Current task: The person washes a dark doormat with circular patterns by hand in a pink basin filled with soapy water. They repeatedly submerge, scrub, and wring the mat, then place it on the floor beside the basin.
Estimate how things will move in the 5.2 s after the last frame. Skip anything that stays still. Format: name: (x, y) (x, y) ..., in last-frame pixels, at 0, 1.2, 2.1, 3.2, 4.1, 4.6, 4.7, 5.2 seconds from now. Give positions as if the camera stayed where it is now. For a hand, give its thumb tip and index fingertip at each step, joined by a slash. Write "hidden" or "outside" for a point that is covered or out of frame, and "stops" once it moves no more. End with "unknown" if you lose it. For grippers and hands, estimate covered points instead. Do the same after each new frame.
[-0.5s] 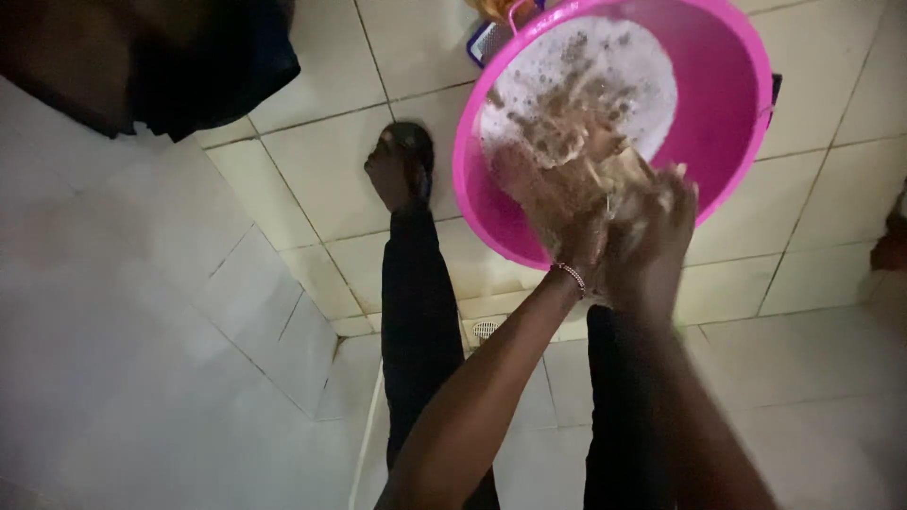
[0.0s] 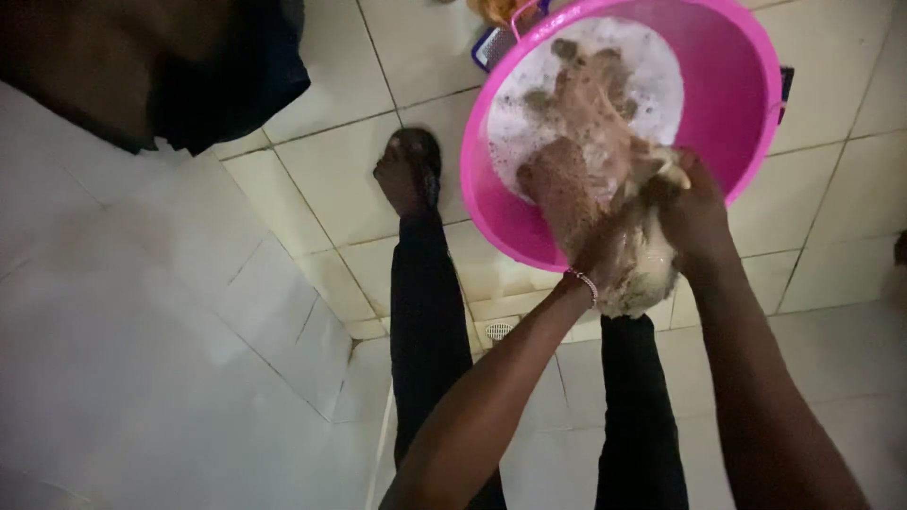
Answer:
wet brown shaggy mat: (602, 191) (615, 212) (623, 225) (624, 225) (563, 212) (558, 220) (555, 211) (577, 183)
pale yellow soap bar: (673, 174) (661, 181) (670, 197) (687, 175) (651, 86) (630, 37) outside outside
left hand: (635, 225)/(637, 204) (597, 205)/(624, 214) (648, 223)/(647, 215) (622, 226)/(632, 208) (625, 227)/(633, 215) (595, 222)/(601, 208) (605, 214)/(602, 208) (620, 217)/(628, 215)
right hand: (652, 186)/(663, 161) (648, 181)/(647, 191) (656, 190)/(659, 188) (676, 183)/(682, 170) (623, 231)/(629, 206) outside/(638, 8) outside (615, 260)/(602, 206)

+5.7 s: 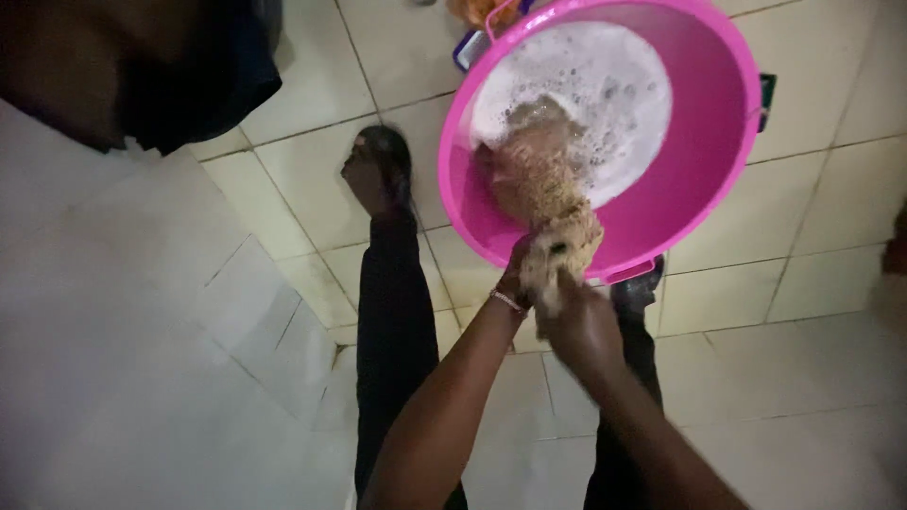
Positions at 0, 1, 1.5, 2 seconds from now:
wet brown shaggy mat: (550, 205) (557, 218) (578, 169) (578, 176)
left hand: (555, 214)/(567, 218) (557, 199)/(565, 198) (597, 222)/(588, 230) (593, 183)/(599, 175)
right hand: (554, 288)/(561, 278) (548, 290)/(585, 244) (629, 195)/(631, 182) (578, 256)/(611, 213)

